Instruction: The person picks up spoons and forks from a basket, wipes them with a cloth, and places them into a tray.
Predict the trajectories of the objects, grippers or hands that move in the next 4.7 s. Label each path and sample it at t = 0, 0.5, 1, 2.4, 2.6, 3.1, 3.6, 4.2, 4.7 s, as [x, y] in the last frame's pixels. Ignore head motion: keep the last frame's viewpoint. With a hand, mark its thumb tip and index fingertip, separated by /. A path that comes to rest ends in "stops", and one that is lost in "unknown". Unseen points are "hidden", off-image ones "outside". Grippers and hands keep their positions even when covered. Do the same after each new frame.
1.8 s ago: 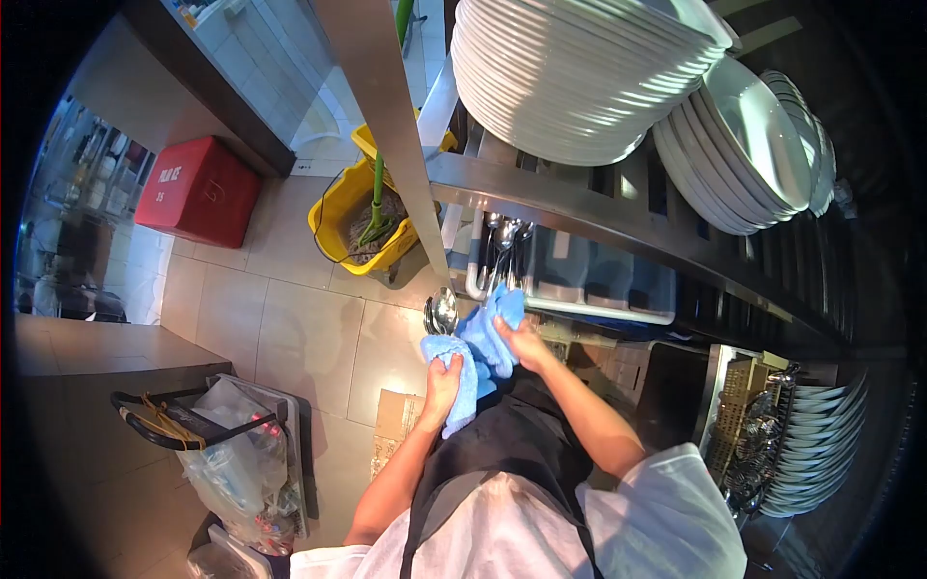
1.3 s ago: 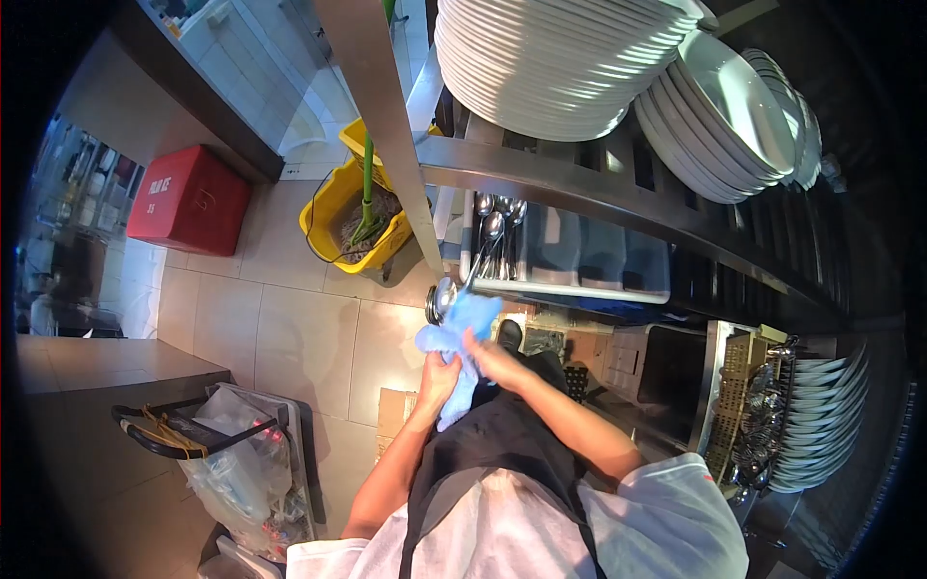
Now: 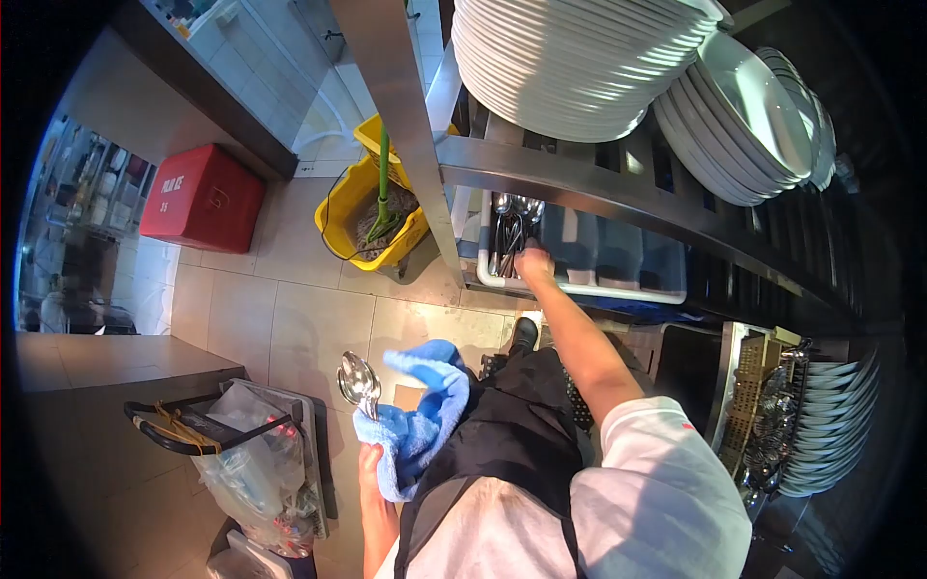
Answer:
blue cloth: [417, 420] [415, 428] [414, 427] [381, 403] [351, 413] [382, 404] [452, 349] [500, 322] [507, 312]
bunch of steel spoons: [359, 384] [365, 379] [366, 382] [292, 360] [225, 408] [244, 401] [448, 319] [446, 308] [471, 289]
steel spoon: hidden hidden hidden hidden hidden hidden hidden [500, 335] [528, 267]
left hand: [379, 445]/[382, 417] [383, 442]/[385, 416] [384, 442]/[387, 422] [343, 415]/[352, 388] [309, 445]/[289, 414] [263, 438]/[289, 420] [452, 372]/[446, 380] [460, 361]/[466, 361] [485, 334]/[490, 340]
right hand: [517, 253]/[530, 244] [515, 232]/[523, 232] [513, 234]/[521, 230] [462, 344]/[458, 354] [495, 315]/[476, 323] [477, 320]/[466, 301] [467, 321]/[465, 299] [547, 273]/[541, 271] [498, 285]/[495, 284]

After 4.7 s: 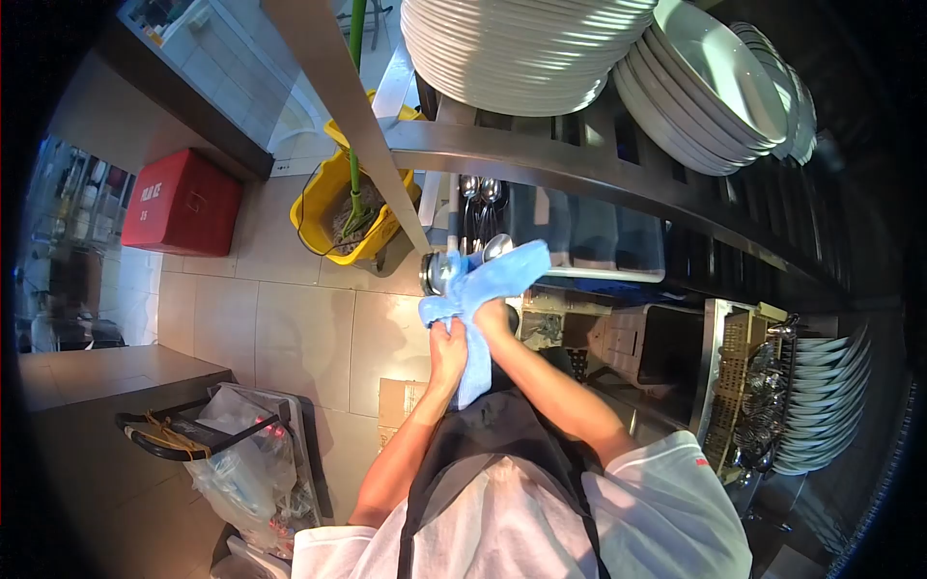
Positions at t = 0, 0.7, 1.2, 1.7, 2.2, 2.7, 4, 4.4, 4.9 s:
blue cloth: [475, 297] [473, 320] [482, 301] [465, 305] [467, 300] [467, 299] [465, 329] [506, 316] [521, 323]
bunch of steel spoons: [437, 275] [452, 286] [453, 280] [433, 277] [423, 288] [416, 285] [462, 307] [456, 299] [505, 289]
steel spoon: hidden hidden hidden [481, 253] [477, 205] hidden hidden hidden hidden
round steel spoon: hidden hidden hidden hidden hidden hidden hidden [505, 332] [550, 251]
left hand: [454, 320]/[459, 326] [458, 324]/[463, 332] [473, 326]/[471, 331] [451, 311]/[454, 315] [440, 320]/[446, 327] [430, 323]/[437, 330] [453, 356]/[457, 355] [473, 348]/[473, 352] [499, 325]/[507, 331]
right hand: [465, 270]/[463, 269] [472, 298]/[467, 293] [488, 266]/[490, 252] [468, 282]/[470, 272] [478, 229]/[486, 230] [490, 235]/[488, 243] [480, 296]/[489, 277] [548, 281]/[542, 271] [527, 286]/[523, 284]

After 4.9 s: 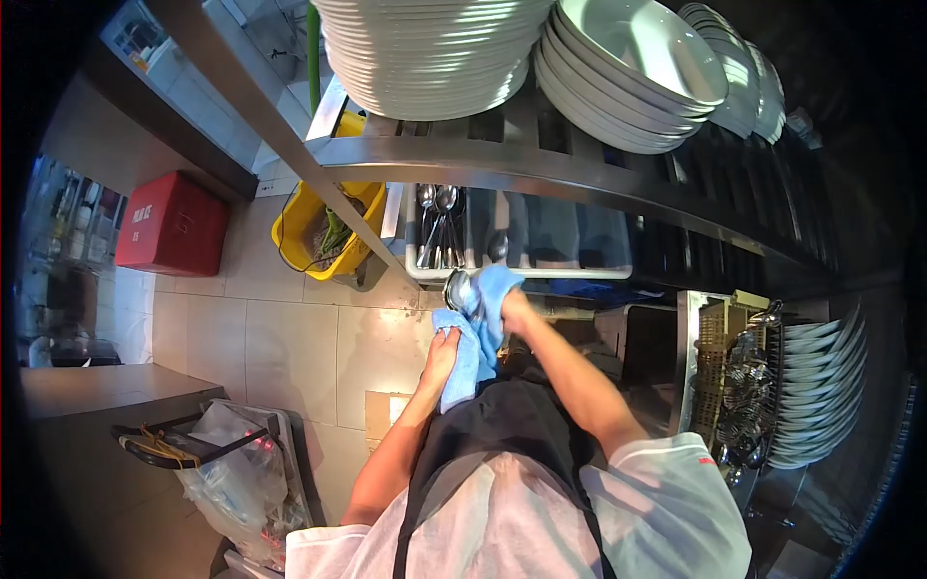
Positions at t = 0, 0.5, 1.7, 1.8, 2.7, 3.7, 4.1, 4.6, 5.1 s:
blue cloth: [475, 326] [484, 313] [475, 313] [478, 309] [478, 310] [479, 291] [478, 284] [478, 317] [484, 292]
bunch of steel spoons: [458, 292] [456, 292] [467, 283] [449, 285] hidden [451, 263] [446, 255] [456, 285] hidden
round steel spoon: [498, 252] [503, 221] [503, 221] [503, 221] hidden hidden hidden hidden hidden
left hand: [454, 328]/[463, 334] [471, 327]/[471, 335] [477, 326]/[480, 329] [468, 327]/[472, 330] [474, 327]/[477, 337] [449, 317]/[457, 324] [461, 307]/[467, 313] [453, 328]/[465, 334] [473, 314]/[468, 329]
right hand: [479, 288]/[476, 287] [495, 269]/[496, 255] [480, 278]/[481, 265] [492, 266]/[495, 254] [479, 282]/[474, 275] [504, 242]/[501, 234] [486, 257]/[476, 254] [484, 270]/[474, 273] [498, 249]/[488, 247]

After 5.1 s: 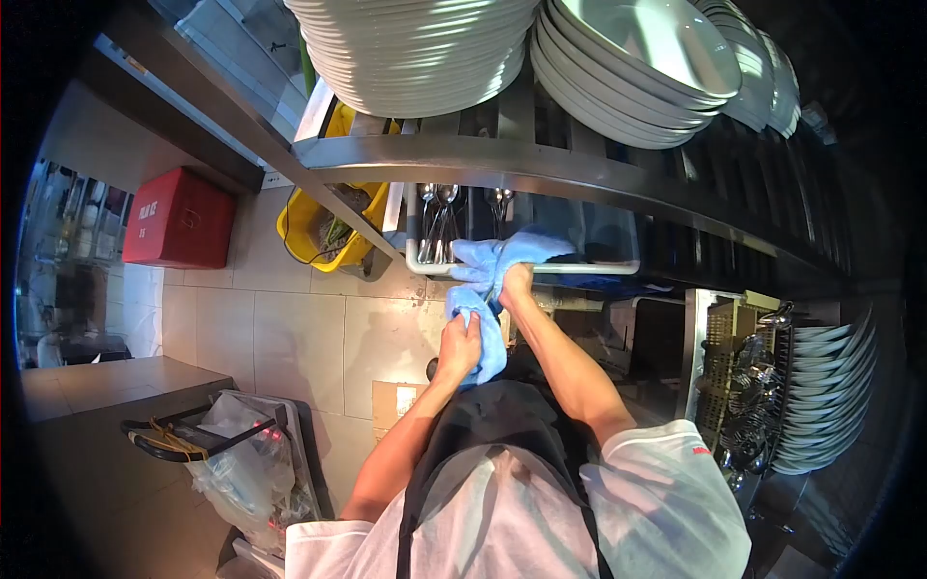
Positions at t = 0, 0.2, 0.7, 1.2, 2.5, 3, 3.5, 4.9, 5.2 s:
blue cloth: [484, 289] [471, 288] [439, 368] [431, 410] [625, 445] [631, 440] [626, 444] [582, 435] [514, 393]
bunch of round steel spoons: hidden hidden hidden [792, 352] [772, 321] [774, 328] [780, 335] [608, 380] [529, 349]
round steel spoon: [488, 295] [495, 246] hidden hidden hidden hidden hidden hidden hidden
left hand: [472, 313]/[468, 327] [468, 309]/[469, 319] [363, 361]/[391, 348] [448, 403]/[468, 376] [630, 468]/[630, 437] [634, 458]/[637, 428] [629, 460]/[635, 433] [573, 424]/[577, 416] [549, 402]/[556, 384]
right hand: [499, 244]/[489, 243] [480, 270]/[479, 265] [517, 326]/[511, 316] [618, 415]/[622, 408] [791, 316]/[785, 319] [792, 324]/[786, 326] [786, 330]/[789, 335] [654, 373]/[639, 364] [547, 401]/[534, 408]

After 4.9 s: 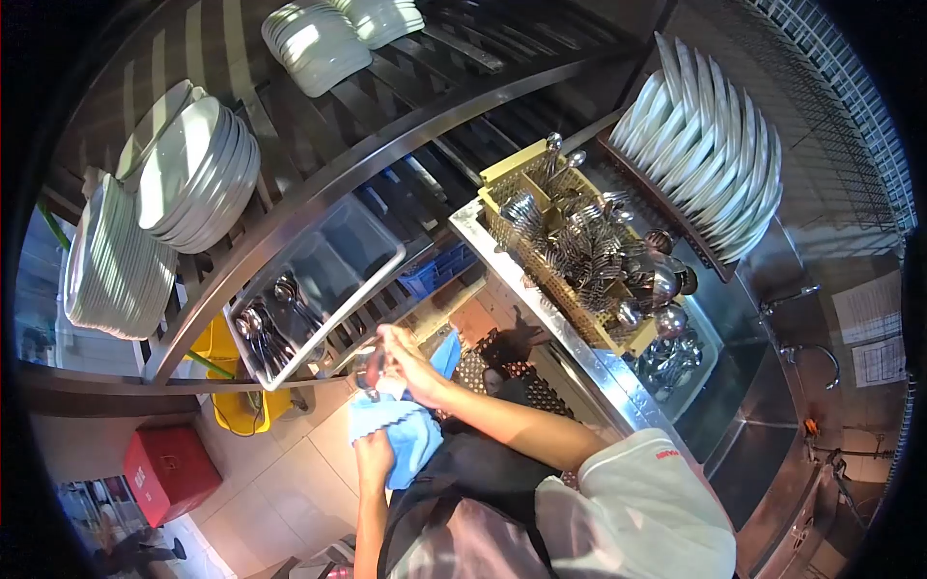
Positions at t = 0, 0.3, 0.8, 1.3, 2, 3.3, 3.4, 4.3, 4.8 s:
blue cloth: [401, 423] [356, 424] [297, 467] [316, 454] [388, 375] [300, 398] [308, 385] [292, 369] [303, 384]
bunch of round steel spoons: [371, 369] [269, 398] hidden hidden [286, 420] [264, 378] [276, 375] [257, 362] [260, 371]
round steel spoon: hidden hidden hidden hidden hidden [294, 350] [296, 329] hidden hidden
left hand: [380, 421]/[383, 411] [310, 422]/[320, 405] unknown
right hand: [388, 336]/[384, 337] [431, 404]/[436, 415] [382, 358]/[386, 359] [382, 346]/[380, 351] [403, 313]/[396, 317] [292, 366]/[288, 373] [297, 348]/[297, 356] [285, 335]/[281, 342] [290, 345]/[292, 355]

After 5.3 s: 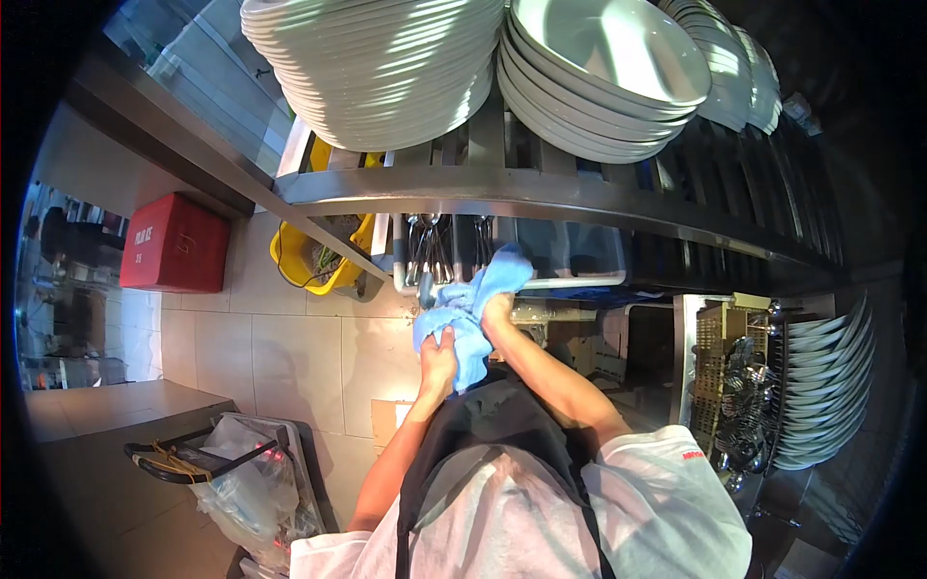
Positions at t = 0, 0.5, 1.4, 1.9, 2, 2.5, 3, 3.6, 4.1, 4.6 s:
blue cloth: [468, 311] [468, 321] [464, 314] [468, 307] [456, 313] [460, 322] [460, 308] [383, 415] [313, 465] [379, 404]
bunch of round steel spoons: [426, 292] [441, 301] [419, 273] [422, 286] [430, 278] hidden hidden hidden hidden hidden
left hand: [446, 327]/[448, 326] [445, 340]/[456, 342] [438, 321]/[435, 318] [453, 335]/[453, 333] [451, 332]/[451, 327] [457, 346]/[467, 345] [457, 335]/[459, 337] [361, 437]/[361, 427] [298, 476]/[301, 462] [351, 393]/[379, 389]
right hand: [485, 272]/[478, 268] [474, 285]/[464, 288] [501, 279]/[496, 276] [483, 289]/[469, 289] [464, 303]/[459, 306] [465, 295]/[460, 291] [471, 287]/[463, 295] [482, 249]/[495, 253] [486, 237]/[491, 240] [488, 362]/[487, 358]

